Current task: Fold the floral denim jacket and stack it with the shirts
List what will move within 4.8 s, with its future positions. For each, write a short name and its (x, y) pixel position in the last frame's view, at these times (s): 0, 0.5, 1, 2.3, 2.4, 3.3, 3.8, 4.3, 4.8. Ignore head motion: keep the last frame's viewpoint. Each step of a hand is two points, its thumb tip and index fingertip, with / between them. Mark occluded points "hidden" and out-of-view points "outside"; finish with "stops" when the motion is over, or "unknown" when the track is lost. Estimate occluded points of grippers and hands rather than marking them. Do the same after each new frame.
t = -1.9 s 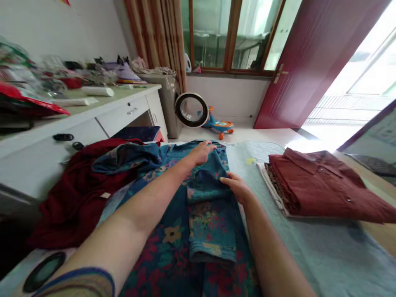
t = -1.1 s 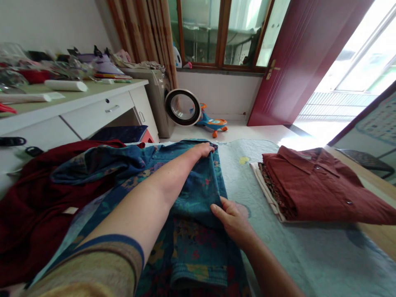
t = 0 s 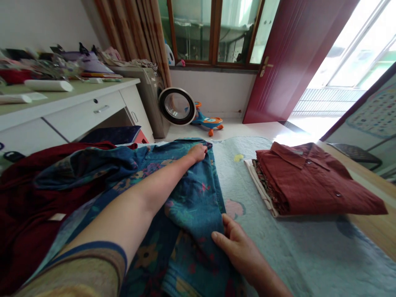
teal floral denim jacket: (176, 210) (172, 214) (171, 222) (131, 264) (131, 265) (133, 266) (155, 233) (155, 224) (157, 222)
left hand: (205, 154)/(207, 154) (209, 167)/(209, 157) (201, 169)/(204, 162) outside/(188, 257) outside/(191, 272) (163, 253)/(176, 233) (180, 183)/(182, 181) (177, 190)/(181, 185) (175, 189)/(181, 178)
right hand: (210, 233)/(208, 225) (224, 266)/(211, 241) outside/(223, 264) outside/(237, 281) outside/(236, 284) outside (201, 177)/(196, 173) (193, 165)/(193, 162) (193, 165)/(193, 162)

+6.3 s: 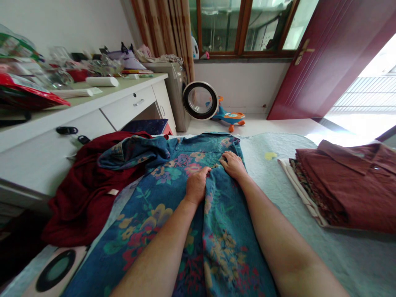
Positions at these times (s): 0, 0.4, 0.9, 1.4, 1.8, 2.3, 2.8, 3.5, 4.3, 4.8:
teal floral denim jacket: (193, 210) (193, 210) (192, 210) (192, 209) (190, 207) (190, 205) stops
left hand: (210, 175)/(212, 173) (210, 181)/(212, 177) (206, 178)/(210, 180) (203, 175)/(212, 175) (235, 195)/(226, 175) (238, 199)/(234, 180) stops
right hand: (220, 160)/(220, 157) (221, 160)/(221, 156) (221, 160)/(221, 157) (220, 160)/(220, 157) (222, 159)/(221, 155) (220, 159)/(226, 151) (223, 153)/(229, 146) (223, 151)/(233, 144) (233, 143)/(234, 142) (231, 143)/(231, 142)

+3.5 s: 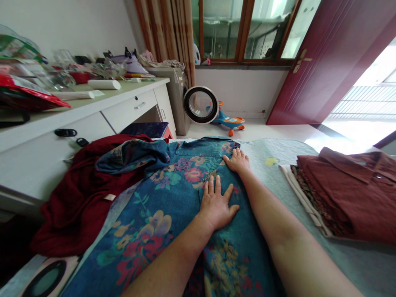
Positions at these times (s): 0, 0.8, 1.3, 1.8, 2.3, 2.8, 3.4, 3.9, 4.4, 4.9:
teal floral denim jacket: (189, 210) (188, 209) (189, 210) (189, 210) (188, 211) (188, 215) (184, 225) (180, 249) (176, 255) (177, 263)
left hand: (240, 206)/(233, 185) (241, 206)/(233, 184) (241, 206)/(233, 184) (240, 205)/(227, 180) (240, 206)/(225, 180) (235, 203)/(227, 182) (233, 216)/(233, 198) (246, 296)/(239, 248) outside/(250, 282) outside/(251, 280)
right hand: (223, 155)/(234, 149) (234, 148)/(235, 147) (232, 148)/(231, 146) (219, 163)/(221, 157) (221, 168)/(223, 159) (226, 175)/(228, 164) (244, 231)/(243, 205) (257, 295)/(252, 246) outside/(261, 278) outside

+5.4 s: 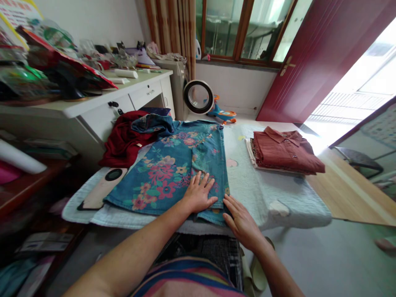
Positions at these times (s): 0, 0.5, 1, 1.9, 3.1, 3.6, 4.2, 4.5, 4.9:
left hand: (217, 198)/(214, 180) (211, 197)/(214, 180) (206, 211)/(211, 194) (199, 216)/(200, 218) (211, 199)/(210, 181) (207, 183)/(203, 168) (203, 187)/(199, 176) stops
right hand: (225, 212)/(222, 200) (217, 192)/(213, 183) (217, 191)/(214, 182) (221, 198)/(217, 190) (216, 192)/(216, 180) (208, 168)/(203, 162) (195, 163)/(191, 157) (190, 163)/(189, 154) (189, 158)/(189, 150)

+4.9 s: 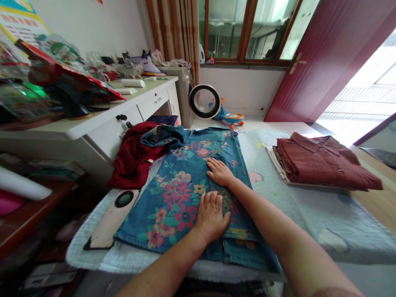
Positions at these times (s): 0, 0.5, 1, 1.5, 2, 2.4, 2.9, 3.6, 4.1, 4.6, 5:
left hand: (228, 212)/(223, 199) (224, 209)/(221, 202) (223, 210)/(221, 205) (224, 211)/(223, 205) (230, 220)/(228, 197) (231, 223)/(225, 197) (226, 230)/(220, 202) (224, 234)/(222, 204) (166, 151)/(165, 146) (173, 148)/(173, 140) (210, 183)/(216, 174)
right hand: (207, 173)/(205, 163) (215, 189)/(211, 178) (226, 171)/(230, 162) (228, 180)/(231, 169) (232, 207)/(233, 189) (235, 223)/(233, 199) (236, 193)/(235, 192) (211, 167)/(212, 158) (210, 167)/(211, 159) (210, 164)/(210, 158) (214, 159)/(220, 149)

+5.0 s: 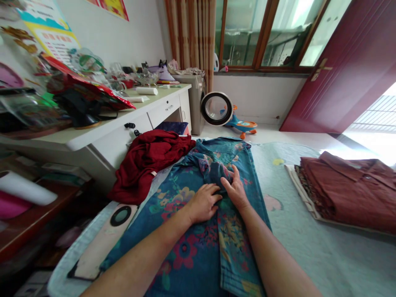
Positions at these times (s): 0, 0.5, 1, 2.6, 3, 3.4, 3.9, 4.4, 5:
teal floral denim jacket: (199, 206) (202, 208) (204, 207) (229, 215) (229, 213) (226, 210) (228, 207) (228, 206) (229, 210)
left hand: (217, 206)/(225, 196) (174, 194)/(172, 181) (158, 205)/(161, 191) (217, 246)/(216, 212) (220, 231)/(227, 221) (214, 185)/(211, 172) (220, 166)/(220, 164) (209, 172)/(215, 168) (202, 196)/(202, 184)
right hand: (223, 178)/(231, 165) (237, 171)/(236, 167) unknown

